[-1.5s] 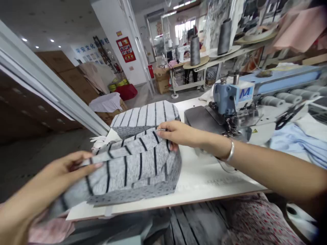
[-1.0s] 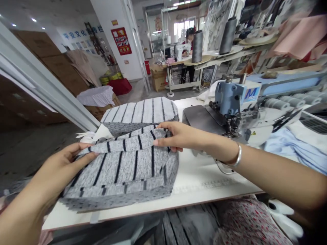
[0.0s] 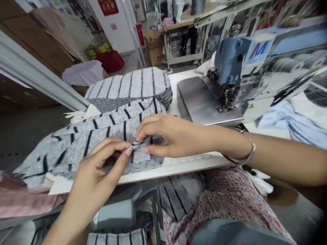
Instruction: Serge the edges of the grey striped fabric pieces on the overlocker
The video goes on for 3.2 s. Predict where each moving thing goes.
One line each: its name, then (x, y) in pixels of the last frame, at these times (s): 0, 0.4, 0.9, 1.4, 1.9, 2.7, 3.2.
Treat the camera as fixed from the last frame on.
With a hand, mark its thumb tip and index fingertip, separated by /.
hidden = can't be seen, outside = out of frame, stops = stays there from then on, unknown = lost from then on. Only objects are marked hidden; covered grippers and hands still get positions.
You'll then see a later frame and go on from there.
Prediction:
grey striped fabric piece: (100, 140) (86, 133) (194, 116) (205, 106) (215, 104) (233, 106) (240, 130)
left hand: (131, 153)/(133, 151) (116, 130)/(113, 135) (217, 99)/(208, 102) (216, 126)/(232, 104) (228, 118)/(228, 102) (265, 136)/(238, 111) (236, 119)/(236, 110)
right hand: (146, 146)/(138, 146) (138, 126)/(127, 121) (241, 137)/(220, 131) (223, 146)/(214, 140) unknown

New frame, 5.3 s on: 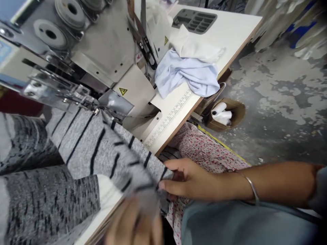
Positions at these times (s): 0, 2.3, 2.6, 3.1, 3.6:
grey striped fabric piece: (105, 150) (48, 127) (31, 112) (104, 160) (172, 194)
left hand: (158, 201)/(159, 190) (77, 156)/(100, 130) (59, 139)/(84, 122) (140, 157)/(132, 138) (157, 226)/(158, 215)
right hand: (156, 196)/(162, 188) (105, 130)/(116, 149) (119, 142)/(126, 153) (113, 136)/(116, 137) (176, 178)/(181, 173)

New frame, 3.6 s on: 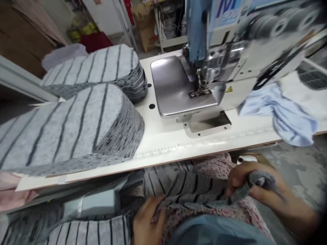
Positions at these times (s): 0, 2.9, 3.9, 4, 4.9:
grey striped fabric piece: (199, 191) hidden hidden (161, 181) (154, 181)

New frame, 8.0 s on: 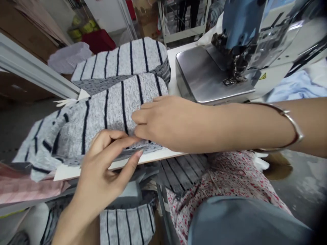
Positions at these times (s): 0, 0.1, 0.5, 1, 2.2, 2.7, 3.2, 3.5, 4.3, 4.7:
grey striped fabric piece: (100, 119) (99, 120) (90, 120) (98, 118) hidden (225, 98) (228, 95) (235, 98) (240, 70) (249, 60)
left hand: (138, 154)/(140, 142) (139, 154)/(142, 141) (131, 138)/(134, 141) (133, 142)/(137, 145) unknown
right hand: (147, 132)/(149, 138) (148, 134)/(149, 138) (149, 131)/(136, 127) (141, 138)/(144, 136) unknown

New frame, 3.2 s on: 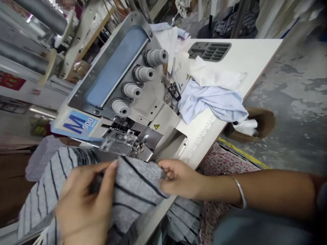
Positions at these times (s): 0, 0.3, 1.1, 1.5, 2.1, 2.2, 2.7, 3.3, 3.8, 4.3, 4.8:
grey striped fabric piece: (130, 194) (138, 195) (115, 186) (105, 195) (124, 174) (125, 176) (145, 179) (143, 174) (140, 175) (141, 179) (146, 182)
left hand: (112, 169)/(108, 169) (128, 167)/(126, 166) (150, 168)/(138, 151) (133, 210)/(146, 167) (148, 205)/(145, 159) (148, 203)/(146, 158) (143, 173)/(138, 160) (148, 179)/(147, 162) (192, 204)/(182, 191) (189, 219)/(195, 213) (198, 216)/(205, 210)
right hand: (159, 193)/(157, 182) (165, 190)/(167, 189) (154, 203)/(151, 204) (141, 191)/(149, 190) (147, 189)/(158, 191) (152, 191)/(165, 193) (161, 198)/(157, 187) (169, 200)/(173, 198) (189, 185)/(179, 198) unknown

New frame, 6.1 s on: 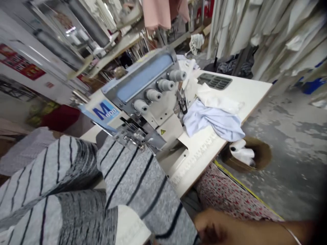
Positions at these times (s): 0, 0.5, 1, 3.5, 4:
grey striped fabric piece: (141, 187) (123, 169) (107, 151) hidden hidden
grey striped fabric piece: (41, 174) (41, 174) (41, 174) (15, 190) (35, 176)

